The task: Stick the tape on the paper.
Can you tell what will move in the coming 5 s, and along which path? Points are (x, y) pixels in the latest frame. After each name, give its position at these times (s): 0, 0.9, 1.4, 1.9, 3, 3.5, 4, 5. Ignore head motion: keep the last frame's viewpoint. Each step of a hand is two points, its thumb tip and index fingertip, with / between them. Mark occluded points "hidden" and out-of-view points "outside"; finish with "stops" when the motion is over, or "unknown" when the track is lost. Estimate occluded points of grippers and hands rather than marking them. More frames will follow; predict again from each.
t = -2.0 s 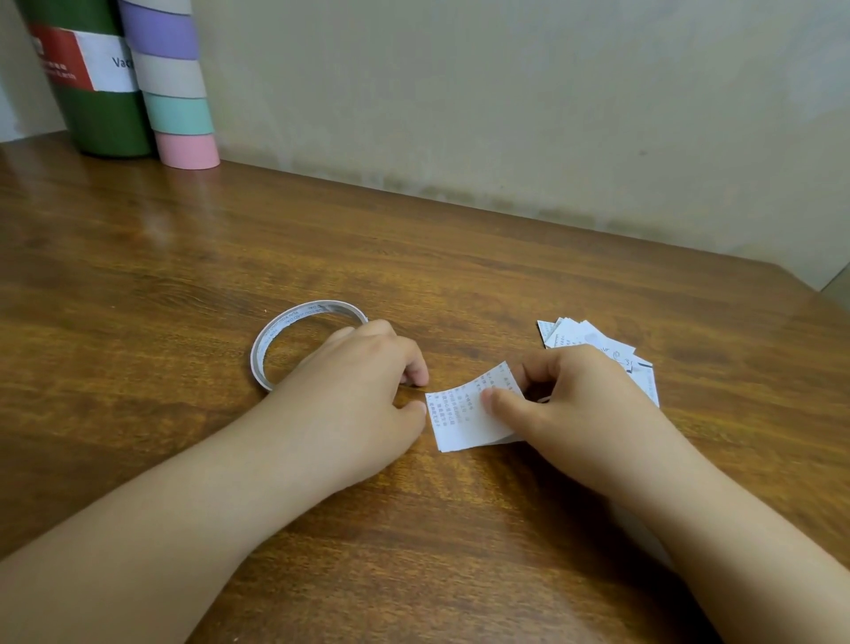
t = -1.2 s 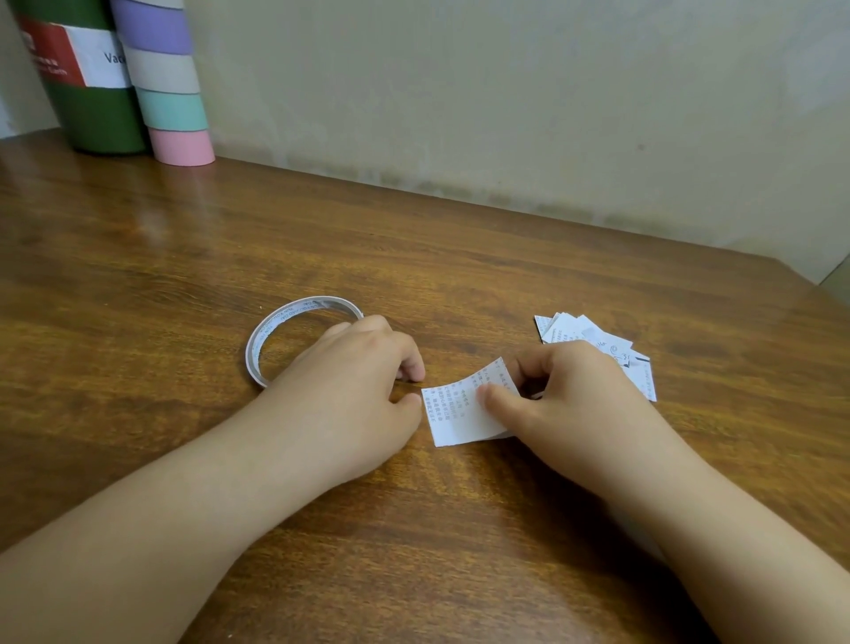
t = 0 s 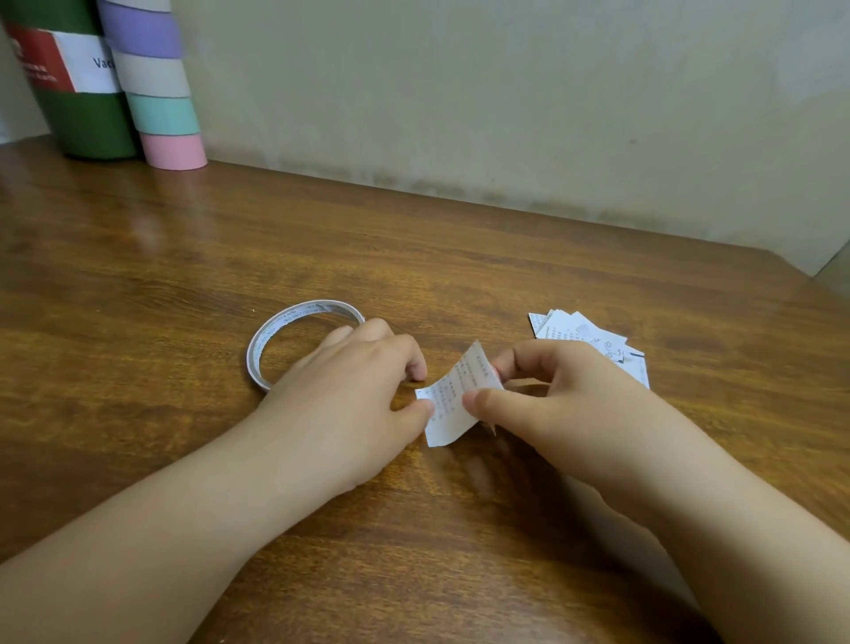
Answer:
small printed paper slip: (457, 396) (495, 328) (486, 321) (487, 322) (477, 319) stops
left hand: (450, 380)/(446, 354) (447, 321)/(451, 309) (455, 306)/(443, 321) (445, 309)/(440, 314) (439, 309)/(444, 293) (444, 302)/(447, 302) (439, 298)/(441, 304) (458, 303)/(440, 307)
right hand: (459, 390)/(468, 397) (509, 324)/(539, 341) (534, 304)/(531, 326) (527, 295)/(526, 326) (511, 295)/(527, 332) (517, 292)/(538, 331) (532, 294)/(536, 320) (525, 295)/(511, 320)

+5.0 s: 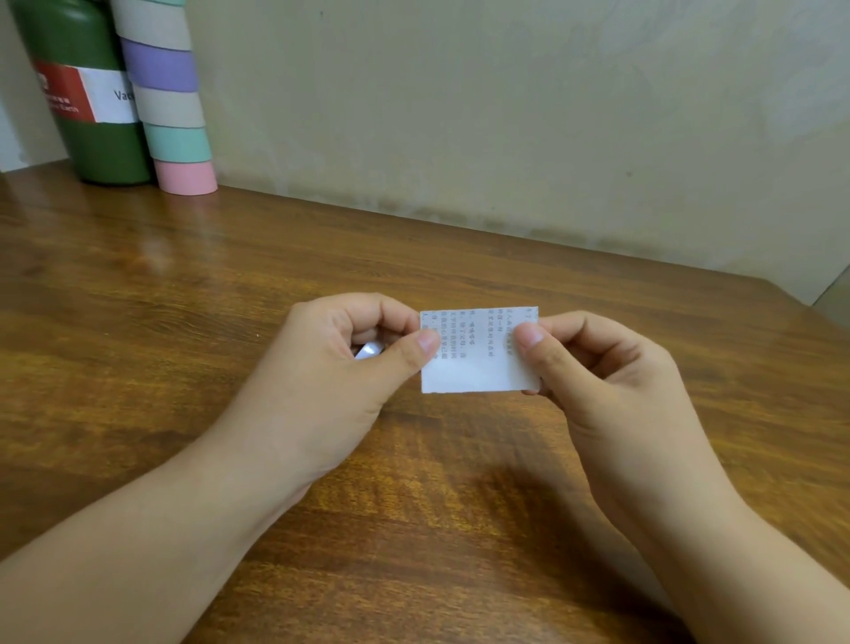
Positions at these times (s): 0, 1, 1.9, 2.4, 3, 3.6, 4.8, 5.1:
small printed paper slip: (479, 349) (471, 435) (469, 454) (501, 340) (505, 391) (487, 371) (470, 451) (471, 452)
left hand: (458, 336)/(440, 339) (452, 399)/(430, 416) (455, 433)/(440, 417) (471, 352)/(456, 366) (462, 377)/(457, 406) (454, 354)/(443, 382) (477, 463)/(442, 440) (477, 462)/(443, 438)
right hand: (522, 330)/(509, 353) (468, 407)/(485, 439) (471, 415)/(497, 436) (533, 326)/(539, 370) (482, 372)/(490, 401) (472, 396)/(488, 428) (433, 435)/(494, 437) (440, 433)/(480, 422)

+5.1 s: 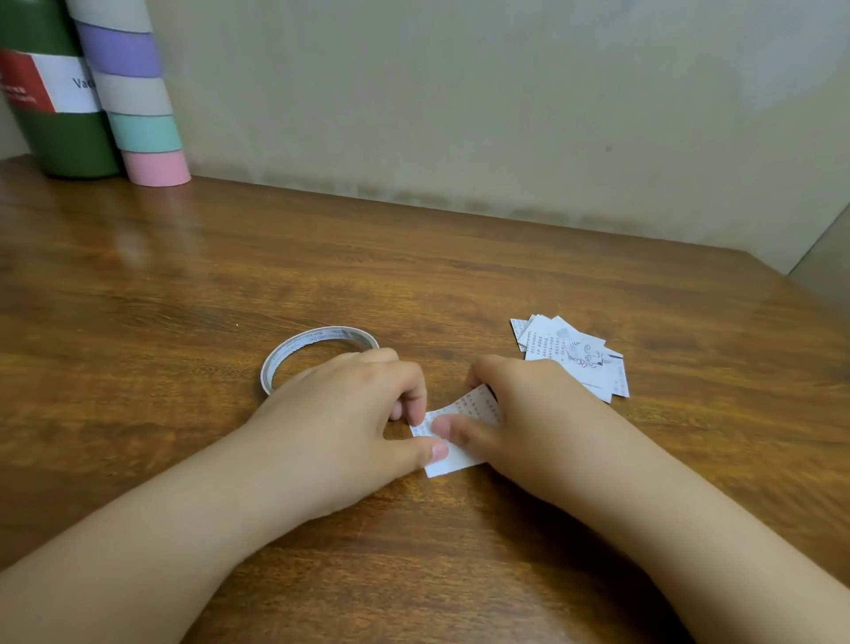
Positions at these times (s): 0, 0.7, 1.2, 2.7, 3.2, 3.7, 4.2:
small printed paper slip: (457, 430) (458, 431) (458, 430) hidden hidden (546, 382) (546, 382)
thin white tape roll: (320, 370) (320, 370) (320, 370) (388, 334) (439, 366) (445, 264) (423, 283)
left hand: (460, 438)/(425, 416) (458, 440)/(423, 418) (458, 439)/(422, 419) (380, 355)/(425, 337) (418, 364)/(462, 323) (333, 282)/(344, 276) (338, 310)/(344, 313)
right hand: (423, 412)/(463, 400) (431, 406)/(456, 388) (424, 413)/(457, 389) (504, 318)/(475, 295) (475, 380)/(466, 381) (465, 274)/(452, 280) (442, 290)/(430, 283)

